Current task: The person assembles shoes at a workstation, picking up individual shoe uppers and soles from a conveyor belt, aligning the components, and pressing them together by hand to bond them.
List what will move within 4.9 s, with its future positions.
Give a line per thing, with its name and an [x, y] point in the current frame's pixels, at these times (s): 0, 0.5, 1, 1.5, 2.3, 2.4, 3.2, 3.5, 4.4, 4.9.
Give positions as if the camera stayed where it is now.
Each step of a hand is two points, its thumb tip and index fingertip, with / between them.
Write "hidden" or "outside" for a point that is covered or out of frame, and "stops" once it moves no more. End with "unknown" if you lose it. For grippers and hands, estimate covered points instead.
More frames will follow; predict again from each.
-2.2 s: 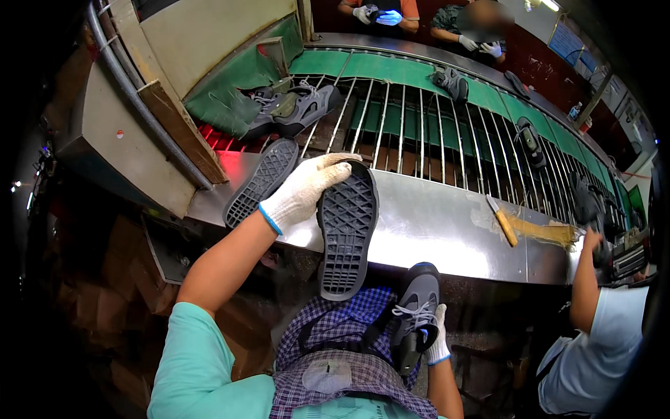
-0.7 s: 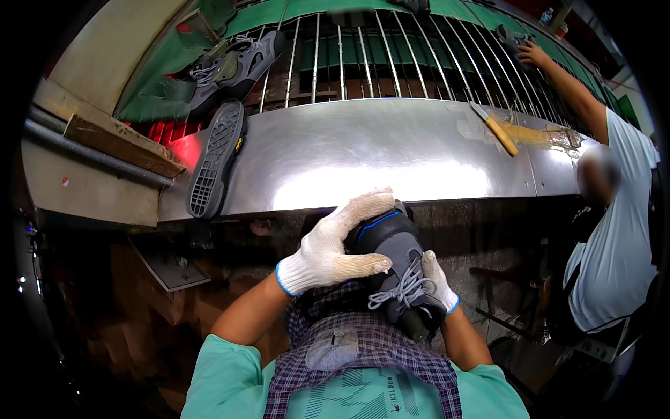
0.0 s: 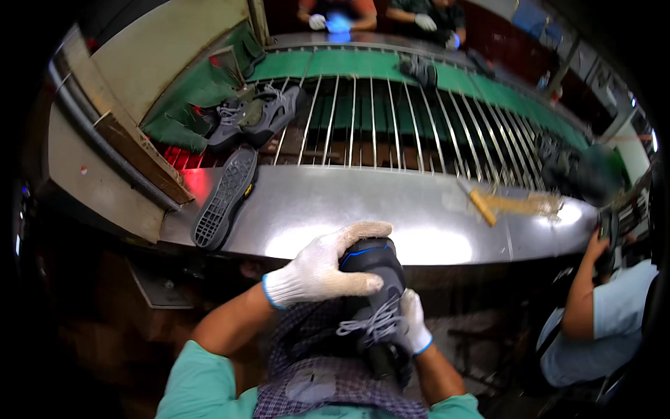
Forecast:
gray laced shoe upper: [377, 299] [353, 322] [360, 333] [362, 338] [308, 305] [308, 303] [332, 305] [329, 302] [327, 317] [328, 327]
dark gray rubber sole: [354, 251] [349, 263] [343, 291] [347, 300] [345, 287] [354, 294] [377, 292] [370, 300] [368, 308] [377, 307]
left hand: [378, 295]/[380, 229] [362, 294]/[371, 233] [345, 299]/[356, 266] [346, 319]/[370, 273] [285, 228]/[306, 220] [311, 226]/[324, 228] [339, 222]/[351, 241] [345, 223]/[348, 239] [369, 247]/[349, 256] [372, 272]/[356, 270]
right hand: [403, 291]/[378, 289] [391, 278]/[383, 243] [368, 319]/[379, 257] [381, 313]/[388, 266] [349, 283]/[356, 265] [337, 315]/[364, 269] [364, 253]/[368, 243] [379, 286]/[383, 262] [354, 334]/[383, 296] [387, 295]/[389, 272]

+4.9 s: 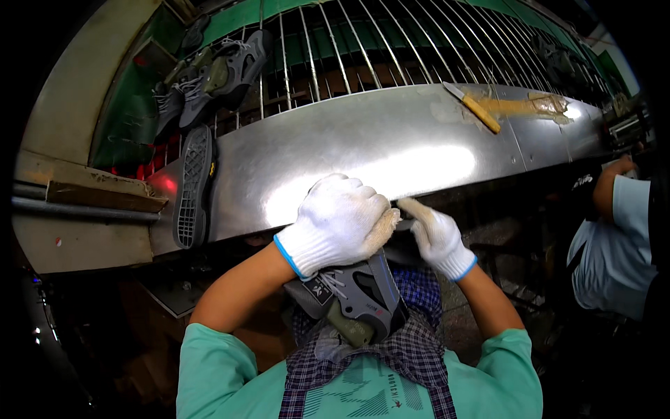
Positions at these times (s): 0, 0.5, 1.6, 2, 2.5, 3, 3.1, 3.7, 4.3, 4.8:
gray laced shoe upper: [356, 288] [354, 287] [378, 291] [420, 288] [391, 290] [402, 291] [403, 289] [403, 288] [274, 187] [256, 159]
dark gray rubber sole: [403, 251] [394, 268] [362, 225] [400, 262] [378, 255] [390, 254] [391, 251] [384, 263] [291, 141] [313, 110]
left hand: [388, 216]/[369, 216] [392, 231]/[371, 216] [308, 161]/[355, 157] [383, 302]/[377, 259] [363, 282]/[371, 239] [370, 294]/[372, 245] [368, 296]/[370, 242] [353, 318]/[377, 280] [266, 239]/[239, 164] [282, 205]/[242, 124]
right hand: [410, 232]/[405, 207] [402, 289]/[396, 247] [382, 255]/[376, 188] [496, 182]/[461, 196] [437, 184]/[417, 204] [441, 190]/[427, 208] [445, 189]/[430, 206] [460, 194]/[435, 204] [448, 132]/[427, 149] [328, 91]/[281, 53]

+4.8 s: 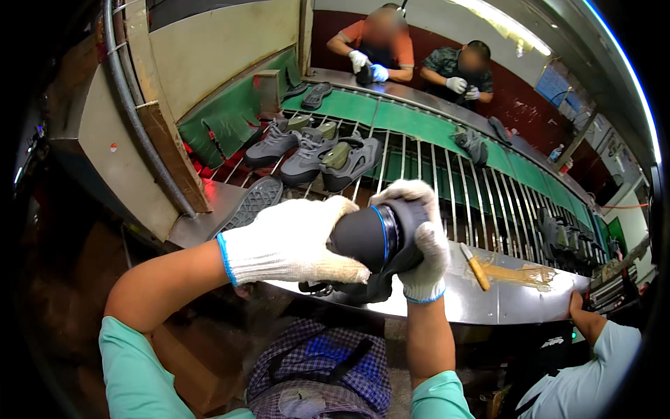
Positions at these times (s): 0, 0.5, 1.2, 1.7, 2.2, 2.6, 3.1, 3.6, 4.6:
gray laced shoe upper: [358, 243] [374, 240] [386, 241] [345, 228] [334, 221] [318, 218] [358, 237] [397, 316] [371, 327]
dark gray rubber sole: [406, 236] [420, 233] [423, 221] [376, 228] [368, 231] [342, 211] [397, 222] [423, 293] [405, 322]
left hand: [361, 277]/[347, 213] [380, 261]/[355, 205] [390, 251]/[359, 202] [369, 216]/[334, 183] [354, 214]/[332, 173] [324, 190]/[302, 169] [360, 266]/[347, 198] [394, 357]/[427, 318] [375, 393]/[401, 380]
right hand: [427, 233]/[404, 193] [437, 223]/[418, 189] [414, 209]/[410, 168] [381, 189]/[393, 162] [384, 193]/[381, 170] [351, 259]/[368, 228] [408, 257]/[419, 225] [467, 308]/[458, 289] [419, 360]/[427, 344]

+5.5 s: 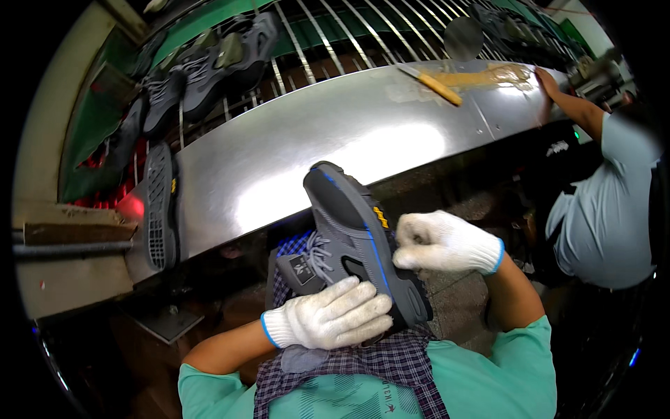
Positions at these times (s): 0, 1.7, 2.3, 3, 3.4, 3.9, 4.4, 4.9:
gray laced shoe upper: [343, 246] [370, 6] stops
dark gray rubber sole: [385, 241] outside stops
gray laced shoe upper: [247, 50] [247, 50] [246, 49] [242, 153] [283, 236] [350, 253] [363, 242] [338, 280]
dark gray rubber sole: [160, 205] [160, 205] [160, 205] [160, 205] [160, 205] [149, 208] [168, 250] [252, 259]
left hand: [370, 323]/[384, 317] [250, 184]/[234, 166] [229, 66]/[229, 65] [200, 195]/[183, 161] [310, 312]/[278, 270] [164, 156]/[145, 158] [191, 175]/[202, 143] [307, 268]/[298, 199]
right hand: [393, 271]/[413, 255] [307, 123]/[313, 117] [343, 142]/[351, 144] [322, 163]/[328, 158] [348, 203]/[316, 208] [371, 211]/[339, 215] [406, 207]/[371, 202] [373, 234]/[346, 243]

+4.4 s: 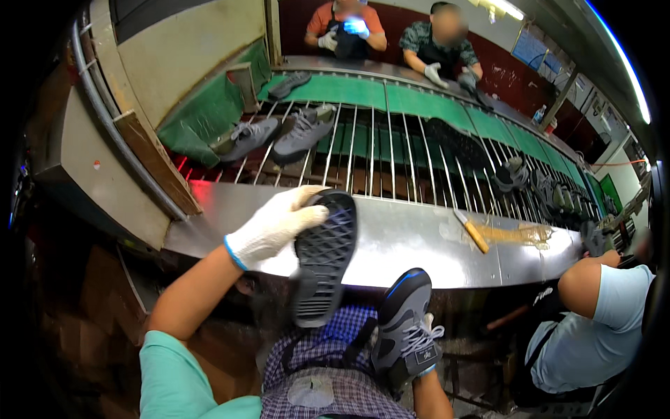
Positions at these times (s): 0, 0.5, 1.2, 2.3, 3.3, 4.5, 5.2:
gray laced shoe upper: [404, 327] [393, 344] [385, 337] [384, 334] [394, 332] [377, 358] [355, 356]
dark gray rubber sole: [323, 258] [366, 301] [350, 310] [341, 304] [379, 286] [377, 320] [364, 308]
left hand: [326, 217]/[332, 199] [378, 325]/[381, 275] [370, 338]/[374, 283] [363, 334]/[360, 277] [397, 317]/[410, 265] [355, 333]/[382, 296] [378, 343]/[361, 289]
right hand: [440, 311]/[414, 301] [405, 327]/[377, 330] [393, 332]/[369, 333] [389, 327]/[364, 330] [415, 322]/[387, 319] [402, 329]/[406, 287] [375, 325]/[369, 294]

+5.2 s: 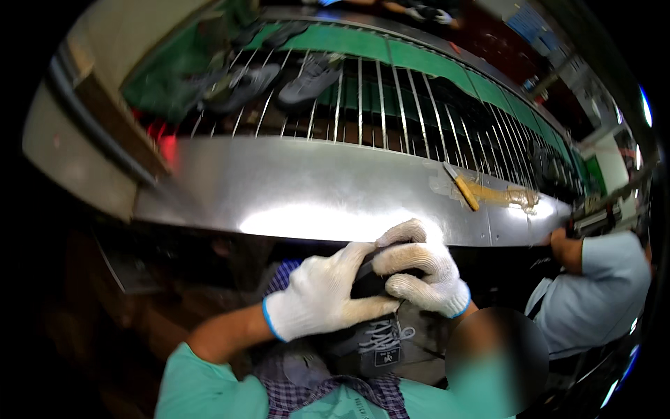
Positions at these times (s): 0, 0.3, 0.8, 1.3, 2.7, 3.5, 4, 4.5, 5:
gray laced shoe upper: [372, 325] [324, 297] [315, 293] [317, 295] [319, 305] [323, 296] [315, 307] [325, 248] [306, 154]
dark gray rubber sole: [366, 267] [363, 272] [354, 282] [351, 265] [358, 285] [358, 259] [346, 256] [336, 185] [356, 139]
left hand: [391, 307]/[368, 247] [342, 250]/[330, 189] [310, 207]/[326, 223] [320, 206]/[329, 220] [357, 225]/[333, 238] [299, 218]/[319, 197] [334, 275]/[329, 203] [261, 227]/[292, 235] [311, 196]/[305, 110]
right hand: [390, 289]/[382, 254] [354, 267]/[354, 239] [335, 321]/[365, 275] [345, 243]/[350, 226] [354, 306]/[364, 265] [323, 286]/[352, 206] [329, 281]/[343, 225] [365, 264]/[437, 163] [325, 185]/[355, 92]

